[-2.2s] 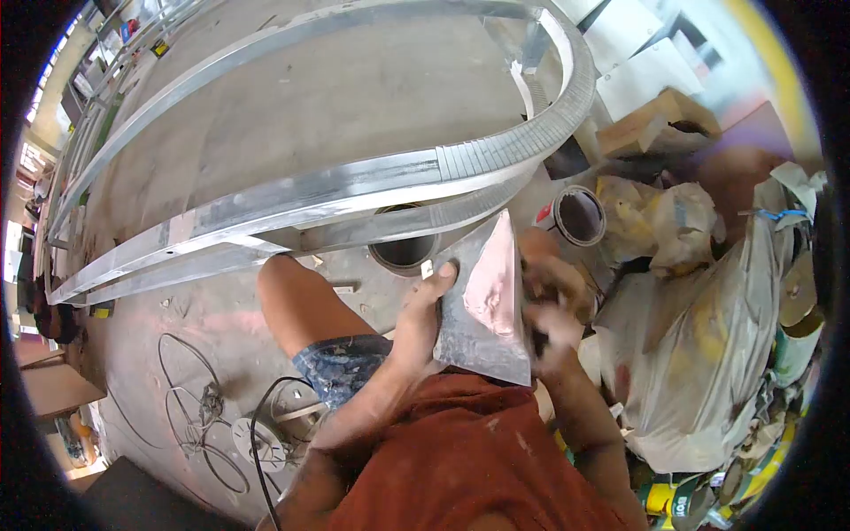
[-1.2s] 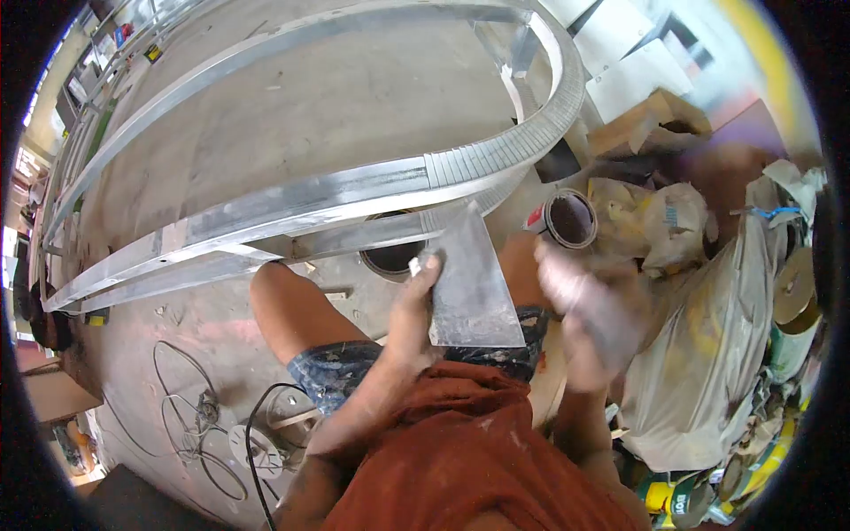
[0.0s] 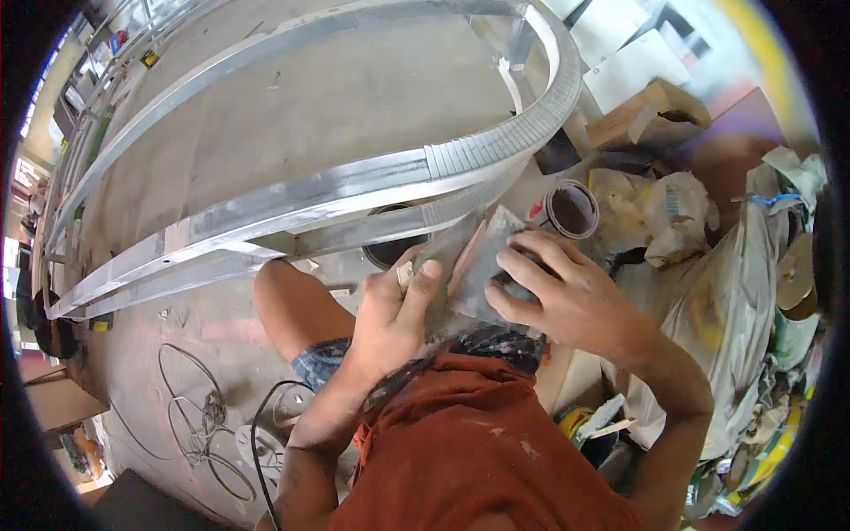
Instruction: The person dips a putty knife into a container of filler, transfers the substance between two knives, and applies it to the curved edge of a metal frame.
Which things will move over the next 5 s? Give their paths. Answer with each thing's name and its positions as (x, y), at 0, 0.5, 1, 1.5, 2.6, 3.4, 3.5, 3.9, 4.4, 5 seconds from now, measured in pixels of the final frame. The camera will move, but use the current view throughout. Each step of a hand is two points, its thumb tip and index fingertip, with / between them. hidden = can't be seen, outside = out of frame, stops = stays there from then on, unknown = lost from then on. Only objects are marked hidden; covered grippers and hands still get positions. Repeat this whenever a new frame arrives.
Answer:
wide metal putty knife: (445, 265) (436, 269) (469, 273) (484, 296) (473, 283) (447, 244) (464, 263) (426, 287) (392, 302) (387, 307)
small metal putty knife: (491, 268) (503, 285) (581, 233) (545, 237) (538, 330) (571, 262) (518, 287) (509, 196) (452, 162) (525, 157)
left hand: (425, 257)/(434, 249) (414, 256)/(429, 264) (413, 243)/(433, 236) (457, 294)/(462, 274) (452, 258)/(465, 245) (442, 273)/(441, 235) (466, 288)/(472, 245) (422, 321)/(427, 290) (386, 321)/(396, 293) (382, 324)/(390, 301)
right hand: (530, 306)/(511, 286) (516, 322)/(498, 307) (546, 261)/(560, 240) (541, 252)/(556, 230) (549, 298)/(519, 286) (579, 279)/(574, 260) (550, 294)/(543, 276) (523, 214)/(515, 184) (493, 176)/(469, 151) (552, 162)/(513, 138)

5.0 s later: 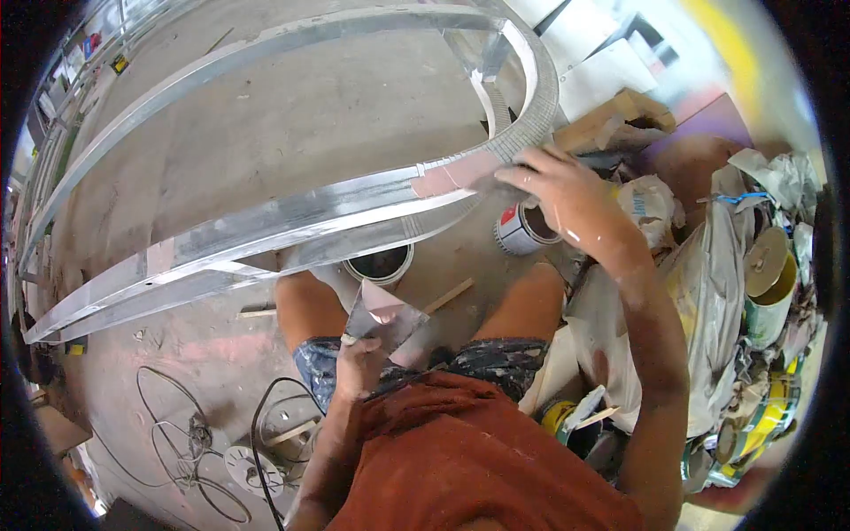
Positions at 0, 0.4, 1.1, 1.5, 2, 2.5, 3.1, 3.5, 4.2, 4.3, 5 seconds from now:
wide metal putty knife: (381, 320) (400, 325) (419, 326) (444, 326) (495, 287) (506, 279) (427, 284) (398, 310) (378, 313) (377, 313) (428, 285)
small metal putty knife: (515, 177) (527, 162) (557, 153) (564, 151) (585, 176) (599, 244) (578, 242) (552, 115) (429, 181) (411, 184) (456, 344)
left hand: (379, 337)/(384, 314) (392, 336)/(401, 315) (408, 343)/(417, 320) (414, 309)/(438, 299) (463, 256)/(487, 245) (467, 258)/(487, 241) (427, 319)/(442, 300) (392, 337)/(397, 337) (370, 337)/(369, 335) (370, 337)/(368, 335) (404, 252)/(440, 256)
right hand: (540, 181)/(505, 159) (557, 172)/(531, 151) (584, 152)/(554, 132) (593, 152)/(561, 134) (598, 199)/(585, 166) (580, 276)/(598, 251) (588, 257)/(588, 234) (549, 132)/(549, 123) (444, 210)/(451, 172) (426, 216)/(433, 176) (455, 348)/(457, 298)

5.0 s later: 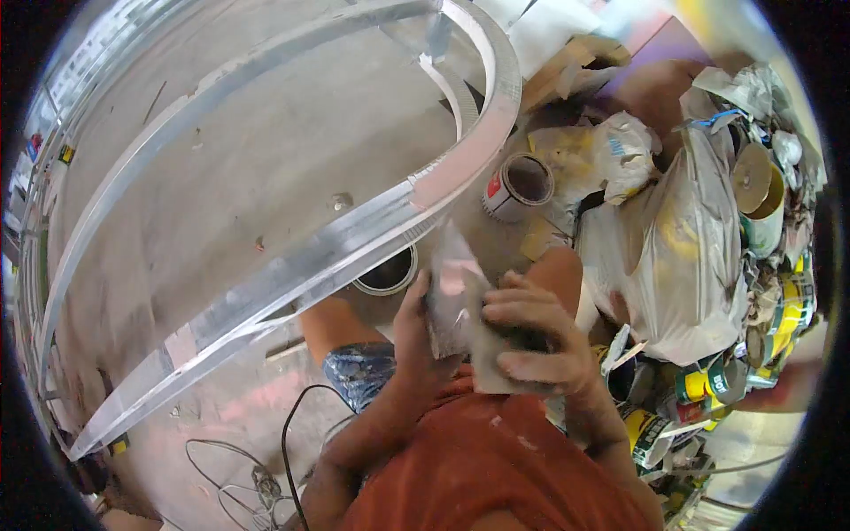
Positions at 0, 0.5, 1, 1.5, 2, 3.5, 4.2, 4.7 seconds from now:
wide metal putty knife: (453, 292) (446, 284) (422, 342) (402, 322) (393, 328) (423, 334) (421, 317) (439, 304)
small metal putty knife: (505, 348) (575, 260) (537, 292) (475, 134) (389, 238) (508, 215) (433, 179) (475, 152)
left hand: (422, 269)/(455, 261) (443, 306)/(434, 269) (431, 359)/(434, 331) (401, 351)/(399, 327) (387, 354)/(391, 333) (434, 364)/(418, 323) (435, 340)/(412, 300) (449, 329)/(432, 290)
right hand: (503, 350)/(497, 310) (581, 276)/(575, 253) (559, 292)/(540, 276) (485, 162)/(477, 144) (420, 247)/(405, 214) (534, 214)/(499, 203) (465, 161)/(426, 187) (501, 146)/(470, 160)

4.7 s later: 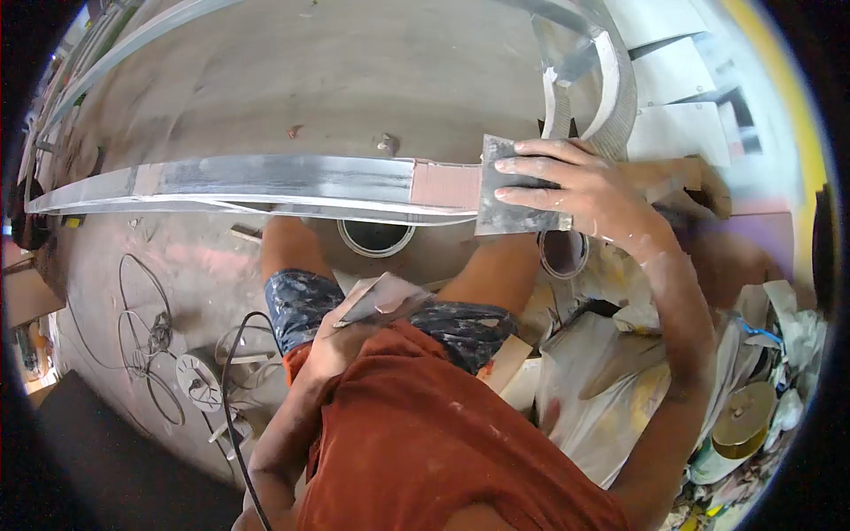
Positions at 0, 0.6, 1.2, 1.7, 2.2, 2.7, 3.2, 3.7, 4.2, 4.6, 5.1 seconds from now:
wide metal putty knife: (382, 301) (399, 305) (510, 304) (488, 337) (398, 345) (357, 314) (349, 309) (365, 366) (331, 330) (350, 337) (361, 333)
small metal putty knife: (518, 187) (611, 170) (659, 209) (549, 305) (598, 153) (442, 182) (369, 239) (439, 318) (605, 246) (602, 194) (561, 202)
left hand: (373, 330)/(387, 283) (389, 335)/(405, 287) (490, 259)/(512, 261) (464, 265)/(502, 269) (370, 291)/(410, 295) (335, 267)/(368, 269) (325, 263)/(360, 265) (338, 299)/(381, 303) (306, 285)/(340, 276) (325, 295)/(354, 284) (335, 290)/(363, 287)
right hand: (550, 202)/(506, 191) (642, 184)/(607, 172) (666, 232)/(652, 201) (532, 333)/(549, 300) (602, 175)/(603, 142) (443, 212)/(455, 178) (379, 280)/(375, 232) (424, 333)/(423, 304) (604, 262)/(622, 248) (613, 199)/(620, 182) (561, 204)/(566, 195)

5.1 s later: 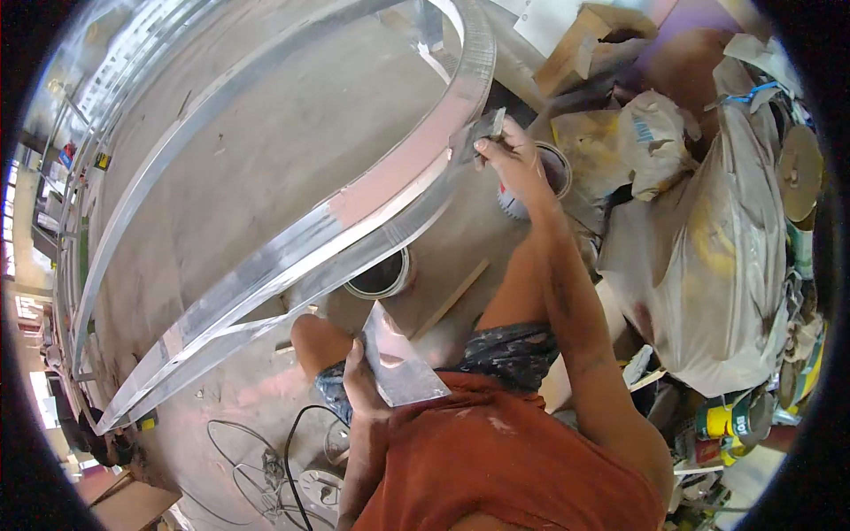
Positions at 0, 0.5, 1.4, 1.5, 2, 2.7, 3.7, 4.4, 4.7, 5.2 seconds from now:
wide metal putty knife: (397, 360) (386, 367) (400, 369) (394, 360) (384, 349) (369, 355) (329, 381) (334, 366) (337, 365) (353, 361)
small metal putty knife: (478, 137) (427, 193) (487, 251) (469, 119) (430, 61) (328, 152) (418, 262) (298, 221) (308, 309) (447, 67)
left hand: (352, 338)/(376, 322) (345, 344)/(373, 329) (324, 352)/(366, 317) (327, 346)/(371, 316) (335, 335)/(367, 321) (319, 339)/(353, 327) (279, 343)/(327, 321) (287, 343)/(319, 323) (292, 335)/(327, 316) (297, 337)/(339, 318)
right hand: (479, 138)/(477, 127) (437, 191)/(444, 182) (501, 261)/(463, 235) (514, 149)/(470, 121) (456, 53)/(433, 71) (360, 156)/(335, 157) (409, 239)/(423, 221) (343, 210)/(296, 205) (285, 274)/(313, 251) (468, 86)/(444, 65)

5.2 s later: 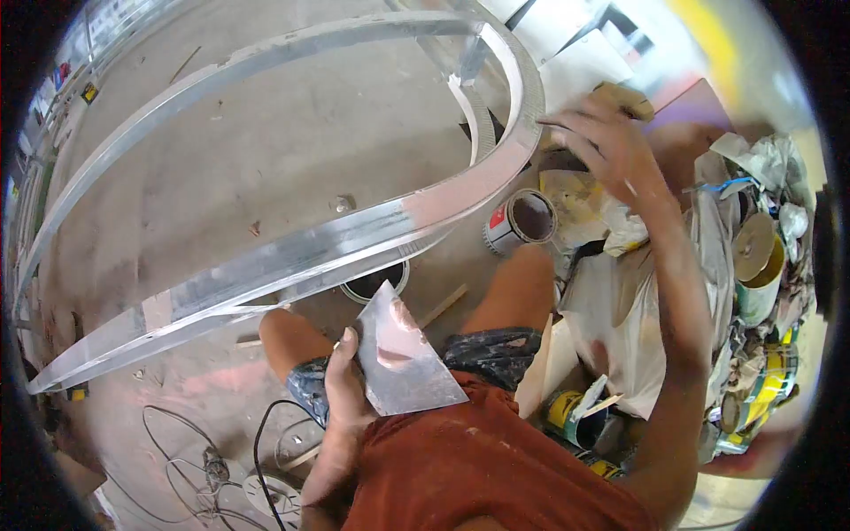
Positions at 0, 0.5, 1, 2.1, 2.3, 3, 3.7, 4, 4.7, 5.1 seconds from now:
wide metal putty knife: (401, 356) (421, 343) (504, 325) (546, 289) (554, 296) (546, 283) (562, 222) (537, 249) (531, 252) (528, 258)
small metal putty knife: (551, 126) (544, 116) (589, 277) (628, 287) (585, 292) (580, 278) (577, 244) (599, 184) (543, 130) (551, 120)
left hand: (347, 326)/(384, 313) (368, 312)/(404, 299) (465, 276)/(489, 273) (522, 251)/(533, 250) (533, 254)/(545, 255) (527, 246)/(527, 238) (563, 254)/(569, 205) (532, 283)/(558, 246) (534, 276)/(548, 236) (527, 279)/(540, 240)
right hand: (563, 146)/(548, 123) (577, 140)/(565, 131) (603, 274)/(590, 275) (626, 307)/(628, 278) (572, 304)/(568, 274) (573, 281)/(569, 264) (606, 242)/(590, 235) (614, 182)/(599, 176) (572, 138)/(549, 120) (579, 126)/(551, 112)

